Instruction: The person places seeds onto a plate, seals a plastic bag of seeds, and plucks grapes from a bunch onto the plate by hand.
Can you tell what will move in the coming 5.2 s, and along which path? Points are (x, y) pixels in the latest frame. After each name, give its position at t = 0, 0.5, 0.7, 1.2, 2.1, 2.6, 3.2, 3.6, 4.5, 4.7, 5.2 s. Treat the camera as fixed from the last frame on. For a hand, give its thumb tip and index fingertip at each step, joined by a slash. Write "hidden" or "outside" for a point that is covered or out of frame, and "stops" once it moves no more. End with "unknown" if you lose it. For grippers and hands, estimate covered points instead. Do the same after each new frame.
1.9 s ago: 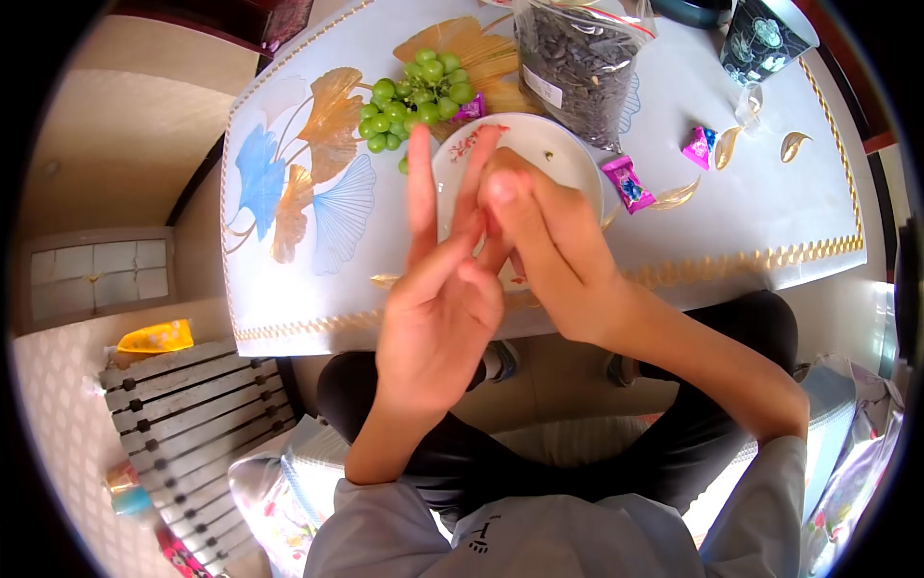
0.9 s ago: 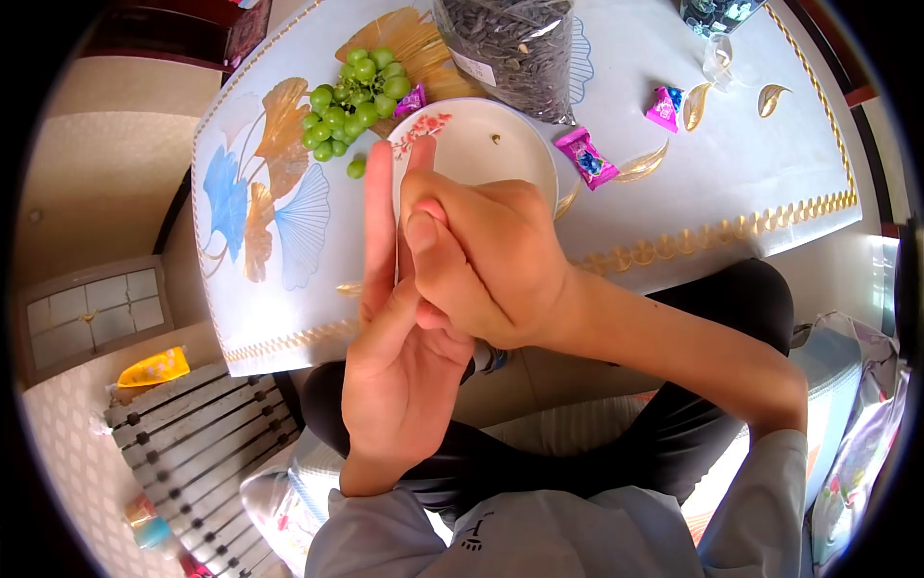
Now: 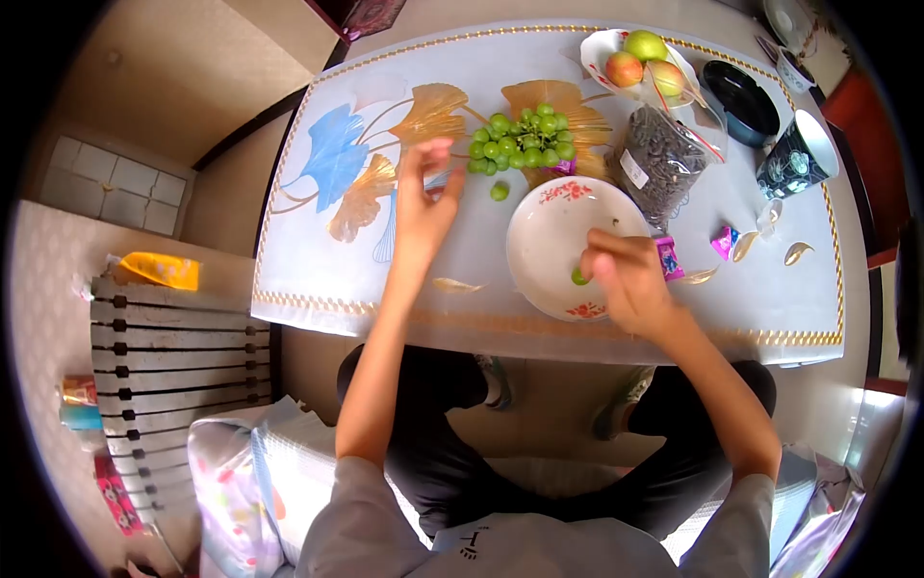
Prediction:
clear zip bag of dark seeds: (661, 159) (661, 159) (661, 159) (658, 158) (644, 148) (649, 147) (640, 145) (640, 146) (634, 140) stops
left hand: (460, 177)/(452, 147) (501, 160)/(513, 112) (508, 147)/(517, 103) (654, 90)/(664, 75) (621, 84)/(613, 54) (618, 86)/(610, 32) (613, 75)/(604, 50) (616, 79)/(608, 45) (620, 78)/(627, 56) (625, 85)/(633, 68) (620, 90)/(617, 82)
right hand: (585, 260)/(588, 276) (698, 210)/(721, 216) (702, 144)/(755, 137) (714, 159)/(725, 157) (718, 149)/(720, 146) (697, 136)/(705, 114) (635, 104)/(641, 79) (635, 97)/(640, 91) (653, 102)/(658, 93) (650, 99)/(654, 93) (643, 99)/(648, 87)

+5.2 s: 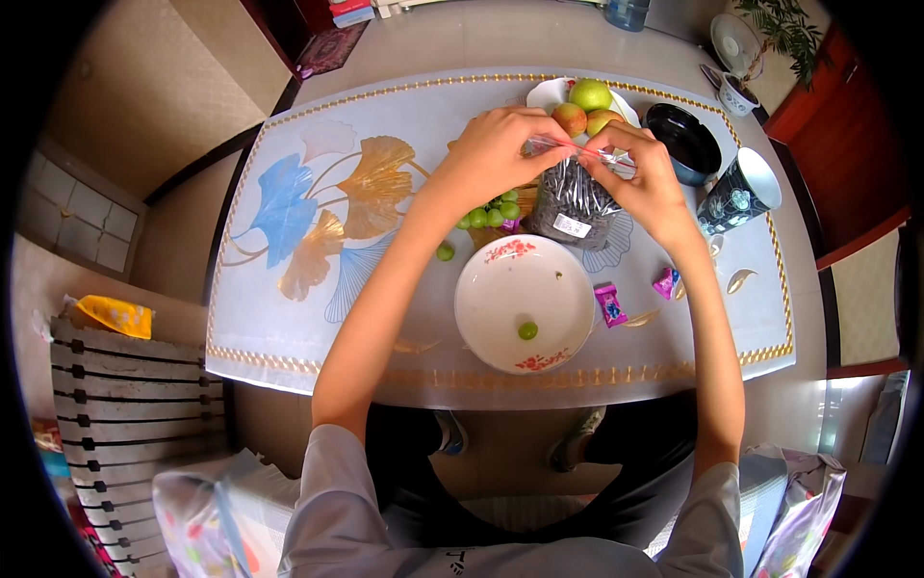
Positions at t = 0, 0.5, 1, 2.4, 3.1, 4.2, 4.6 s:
clear zip bag of dark seeds: (576, 198) (580, 195) (586, 193) (621, 216) stops
left hand: (565, 155)/(563, 145) (563, 150)/(560, 142) (563, 147)/(557, 138) (642, 175)/(642, 171) (634, 174)/(631, 168) (613, 167)/(612, 157) (620, 170)/(620, 161)
right hand: (587, 161)/(593, 149) (637, 176)/(639, 163) (646, 180)/(643, 171) (642, 188)/(646, 178) (648, 187)/(659, 182) (648, 182)/(660, 167) (630, 181)/(635, 170)

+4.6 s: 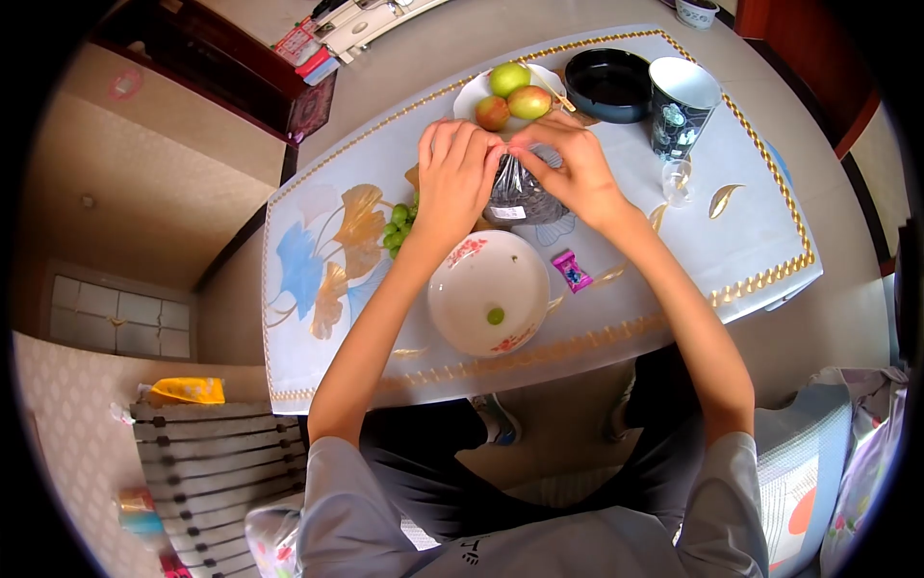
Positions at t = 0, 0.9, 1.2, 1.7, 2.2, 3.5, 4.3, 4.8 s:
clear zip bag of dark seeds: (523, 189) (520, 188) (523, 189) (526, 187) (518, 189) (494, 199) stops
left hand: (501, 151)/(497, 144) (504, 159)/(501, 146) (513, 159)/(511, 157) (514, 150)/(517, 145) (511, 162)/(503, 158) (481, 178)/(474, 171) (487, 169)/(479, 169) (489, 171)/(481, 168)
right hand: (521, 155)/(519, 143) (527, 156)/(524, 148) (532, 157)/(533, 153) (533, 158)/(532, 148) (542, 156)/(536, 147) (511, 166)/(505, 154) (511, 169)/(508, 157) (524, 166)/(521, 160)

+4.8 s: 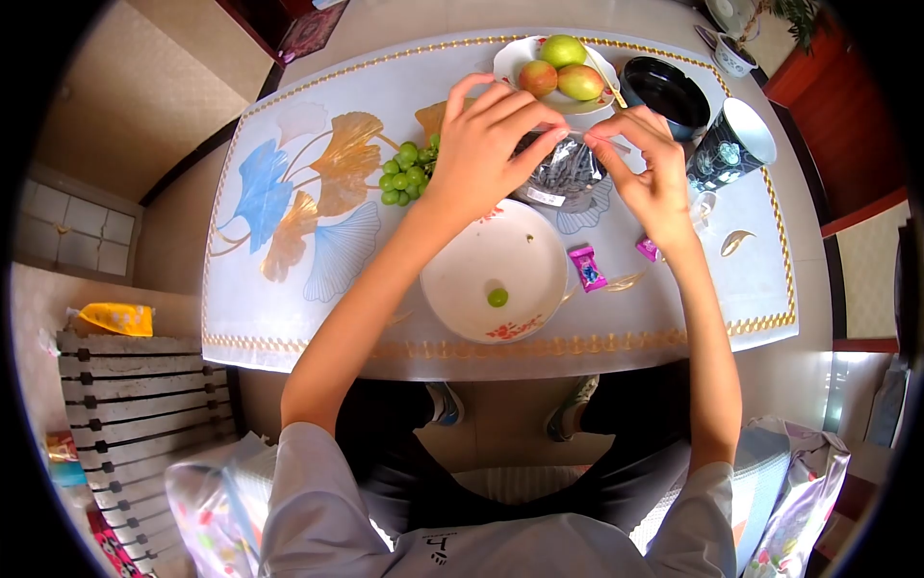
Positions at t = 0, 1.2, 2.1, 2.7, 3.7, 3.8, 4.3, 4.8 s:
left hand: (560, 137)/(552, 131) (504, 116)/(512, 117) (508, 117)/(509, 110) (510, 116)/(508, 111) (541, 123)/(539, 120) (540, 122)/(538, 119) (540, 121)/(541, 119) (532, 115)/(533, 114)
right hand: (598, 147)/(599, 139) (600, 131)/(605, 132) (533, 122)/(537, 102) (523, 126)/(527, 119) (583, 143)/(609, 137) (584, 140)/(609, 135) (613, 150)/(622, 145) (612, 144)/(610, 137)

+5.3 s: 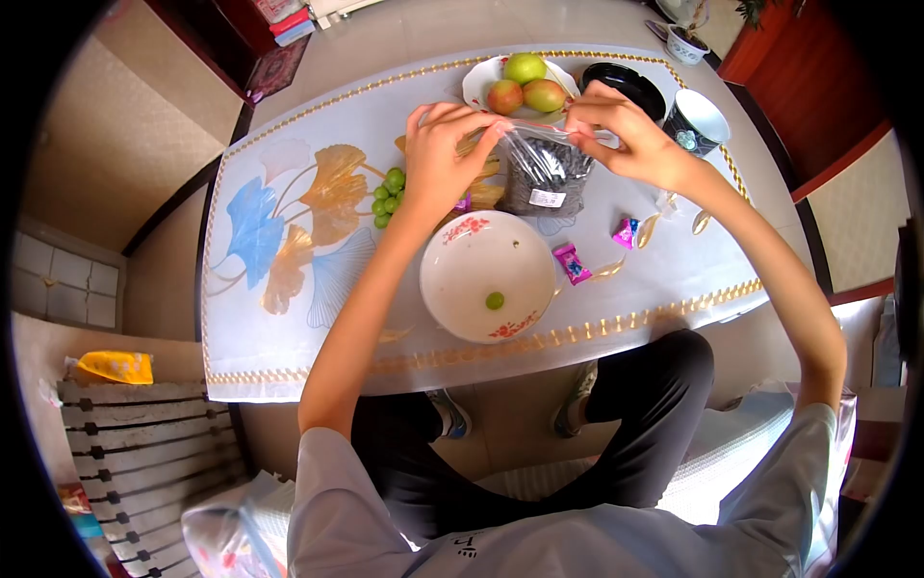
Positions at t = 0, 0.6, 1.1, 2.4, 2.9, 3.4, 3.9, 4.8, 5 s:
clear zip bag of dark seeds: (547, 171) (588, 130) (599, 137) stops
bunch of green grapes: (391, 195) (391, 195) (391, 195) (391, 195) (393, 200) (353, 177) (401, 248) (459, 249) (457, 251)
left hand: (502, 130)/(501, 128) (466, 106)/(486, 109) (471, 110)/(489, 118) (339, 216)/(332, 197) (341, 226)/(337, 211) (359, 192)/(378, 182) (418, 228)/(426, 214) (466, 241)/(446, 218) (468, 246)/(449, 219)
right hand: (576, 139)/(577, 130) (616, 94)/(608, 82) (613, 94)/(612, 70) (451, 187)/(408, 146) (409, 191)/(423, 175) (394, 150)/(402, 164) (459, 248)/(460, 217) (493, 253)/(502, 248) (490, 263)/(495, 253)

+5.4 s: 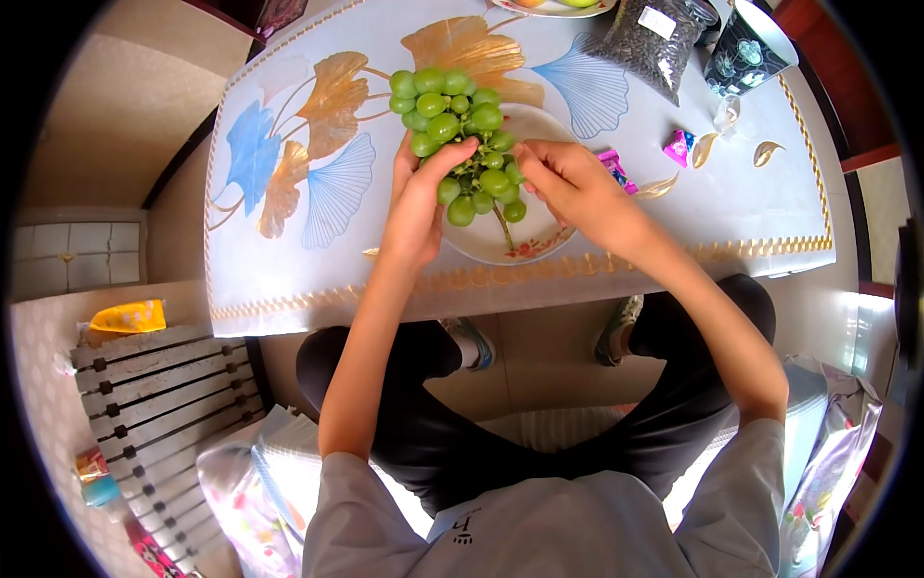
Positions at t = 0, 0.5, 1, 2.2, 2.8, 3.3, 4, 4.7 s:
bunch of green grapes: (459, 142) (455, 137) (393, 126) (362, 144) (373, 155) (395, 153) (437, 159) (436, 161)
single green grape: hidden (501, 136) (547, 107) hidden (546, 203) (546, 203) (546, 203) hidden
left hand: (475, 139)/(461, 112) (466, 136)/(452, 116) (386, 115)/(423, 90) (343, 135)/(377, 103) (353, 146)/(387, 121) (384, 141)/(416, 131) (440, 164)/(440, 137) (447, 167)/(447, 141)
right hand: (514, 163)/(519, 177) (495, 150)/(492, 174) (525, 94)/(553, 140) (495, 163)/(492, 153) outside (458, 155)/(447, 120) (492, 195)/(495, 181) (477, 181)/(490, 205)

